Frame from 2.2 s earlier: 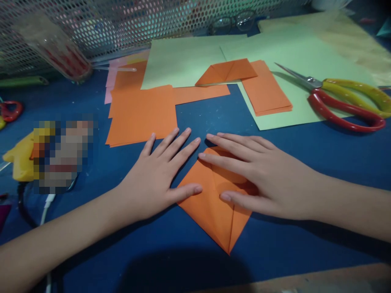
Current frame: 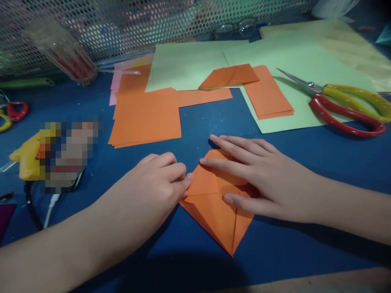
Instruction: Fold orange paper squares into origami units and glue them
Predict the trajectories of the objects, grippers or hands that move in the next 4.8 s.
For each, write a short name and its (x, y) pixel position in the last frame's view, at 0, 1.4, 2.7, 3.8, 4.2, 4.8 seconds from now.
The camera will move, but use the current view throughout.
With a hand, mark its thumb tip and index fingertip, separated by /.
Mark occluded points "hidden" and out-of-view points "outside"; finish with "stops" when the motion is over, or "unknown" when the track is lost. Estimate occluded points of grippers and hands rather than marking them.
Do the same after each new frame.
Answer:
partly folded orange origami paper: (221, 196) (224, 194) (227, 191) (223, 198) stops
left hand: (184, 185)/(186, 193) (201, 203)/(215, 186) (224, 265)/(244, 217) (222, 240)/(223, 172) (222, 239)/(222, 172) (225, 247)/(221, 172)
right hand: (223, 192)/(201, 162) (244, 159)/(246, 149) (248, 161)/(242, 131) (239, 184)/(229, 195) (240, 183)/(229, 189) (238, 184)/(227, 187)

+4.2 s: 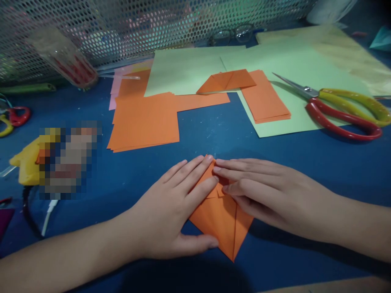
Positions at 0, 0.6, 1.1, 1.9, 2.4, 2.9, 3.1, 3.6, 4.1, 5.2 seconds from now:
left hand: (219, 245)/(219, 177) (222, 254)/(218, 177) (221, 251)/(214, 174) (223, 252)/(216, 172) (220, 251)/(229, 185) (216, 226)/(221, 186) (216, 224)/(222, 182) (209, 212)/(219, 177) (209, 213)/(223, 188) (209, 211)/(209, 193)
right hand: (236, 189)/(227, 194) (235, 190)/(225, 192) (236, 190)/(227, 193) (233, 193)/(223, 195) (244, 203)/(218, 195) (247, 200)/(218, 193) (248, 199)/(219, 195) (248, 196)/(220, 196) (287, 188)/(248, 184) (237, 173)/(226, 163)

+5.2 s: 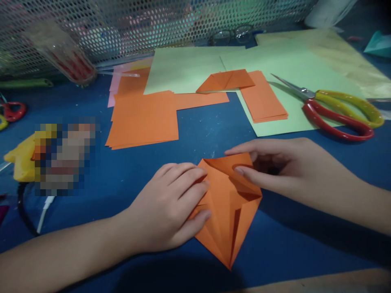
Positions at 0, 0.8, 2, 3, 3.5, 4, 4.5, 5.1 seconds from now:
left hand: (208, 207)/(208, 190) (205, 201)/(207, 186) (207, 204)/(208, 182) (206, 204)/(207, 185) (206, 205)/(206, 178) (211, 207)/(213, 164) (210, 208)/(212, 166) (209, 210)/(211, 174)
right hand: (235, 169)/(225, 160) (251, 177)/(223, 177) (248, 181)/(219, 181) (248, 181)/(221, 180) (248, 182)/(219, 181) (254, 183)/(231, 186) (245, 162)/(229, 150) (233, 180)/(208, 167)

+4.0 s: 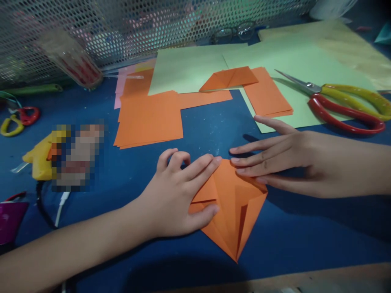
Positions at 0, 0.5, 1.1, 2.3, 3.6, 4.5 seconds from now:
partly folded orange origami paper: (228, 202) (227, 202) (225, 203) (223, 204) (215, 149) (214, 150)
left hand: (216, 201)/(217, 160) (215, 202)/(217, 162) (214, 203)/(215, 169) (224, 235)/(218, 173) (207, 188)/(205, 171) (212, 202)/(212, 186)
right hand: (258, 177)/(235, 180) (248, 157)/(232, 146) (237, 175)/(212, 163) (241, 208)/(225, 194) (248, 152)/(243, 160) (243, 167)/(249, 170)

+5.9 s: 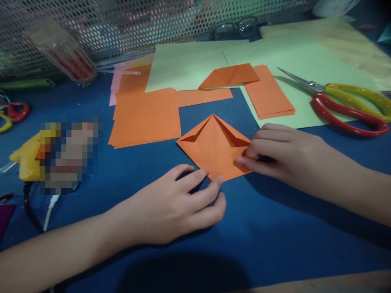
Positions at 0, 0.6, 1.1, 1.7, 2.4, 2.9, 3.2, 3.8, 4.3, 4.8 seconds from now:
left hand: (206, 206)/(218, 198) (204, 206)/(220, 199) (208, 210)/(221, 199) (210, 212)/(223, 199) (210, 213)/(223, 200) (207, 214)/(223, 200) (207, 214)/(222, 200) (205, 210)/(223, 198) stops
right hand: (239, 157)/(259, 167) (240, 157)/(262, 169) (241, 157)/(258, 169) (252, 177)/(227, 183) (256, 165)/(258, 161) (245, 160)/(253, 167) (245, 162)/(254, 168) (247, 165)/(258, 171) (247, 164)/(258, 167) (259, 168)/(233, 179)

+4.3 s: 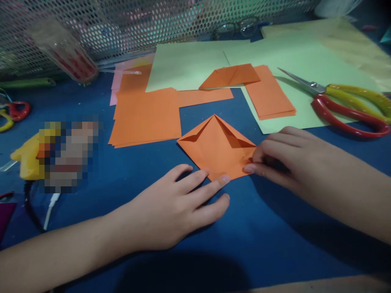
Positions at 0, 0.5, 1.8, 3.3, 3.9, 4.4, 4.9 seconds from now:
partly folded orange origami paper: (216, 149) (216, 150) (215, 149) (220, 151) (223, 154) stops
left hand: (204, 209)/(223, 199) (204, 209)/(223, 199) (205, 202)/(213, 191) (206, 203)/(216, 192) (206, 197)/(214, 192) (207, 197)/(213, 194) (204, 198)/(210, 197)
right hand: (246, 165)/(258, 168) (259, 169)/(232, 180) (248, 165)/(237, 169) (245, 167)/(233, 165) (242, 184)/(223, 183) (232, 182)/(222, 187) (229, 182)/(222, 188)

